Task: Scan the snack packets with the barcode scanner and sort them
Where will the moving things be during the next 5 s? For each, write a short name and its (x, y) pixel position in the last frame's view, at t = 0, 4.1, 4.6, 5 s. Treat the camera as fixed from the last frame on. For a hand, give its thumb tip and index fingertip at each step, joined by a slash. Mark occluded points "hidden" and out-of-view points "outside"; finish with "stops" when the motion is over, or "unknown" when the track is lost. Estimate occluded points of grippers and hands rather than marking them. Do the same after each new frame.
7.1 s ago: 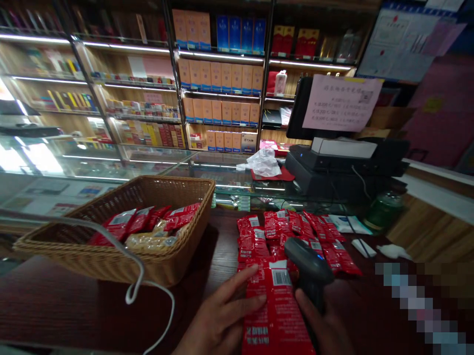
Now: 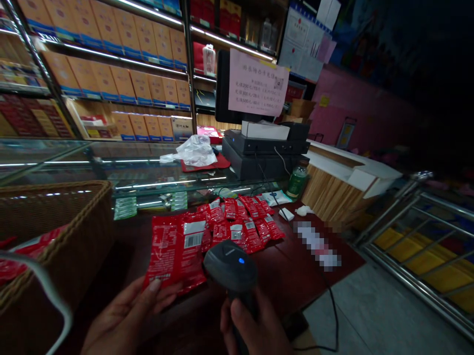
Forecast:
handheld barcode scanner: (233, 278) hidden (245, 271) (228, 273)
red snack packet: (176, 251) (218, 263) (218, 263) hidden
red snack packet: hidden (28, 256) (68, 271) (109, 287)
left hand: (169, 282)/(164, 272) (30, 252)/(10, 254) unknown

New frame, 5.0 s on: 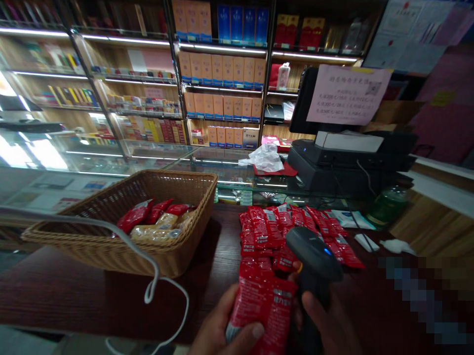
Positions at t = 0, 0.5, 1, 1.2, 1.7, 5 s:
handheld barcode scanner: (314, 264) (315, 251) (302, 257) (297, 258) (315, 247) hidden
red snack packet: (224, 240) (256, 267) (250, 292) (254, 313) (271, 293) hidden
right hand: (302, 288)/(294, 286) (293, 262)/(297, 263) (285, 281)/(288, 278) (278, 285)/(284, 279) (293, 262)/(295, 259) unknown

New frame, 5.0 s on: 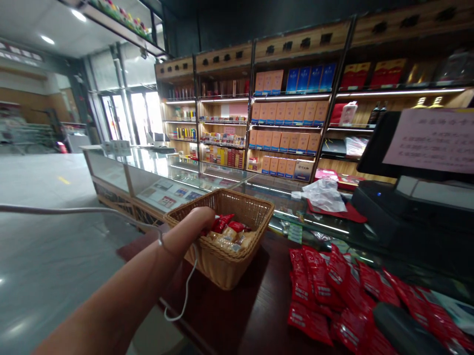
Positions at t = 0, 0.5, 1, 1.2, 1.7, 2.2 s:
handheld barcode scanner: hidden hidden (401, 338) (410, 349) (412, 340) (426, 335)
red snack packet: hidden (245, 204) (340, 343) (344, 349) (337, 354) outside

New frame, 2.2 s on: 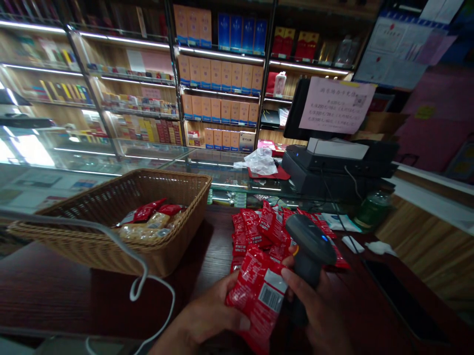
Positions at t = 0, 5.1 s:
handheld barcode scanner: (310, 250) (314, 266)
red snack packet: (147, 211) (254, 298)
left hand: (254, 337)/(269, 289) (252, 278)/(258, 267)
right hand: (286, 268)/(288, 263) (289, 283)/(290, 279)

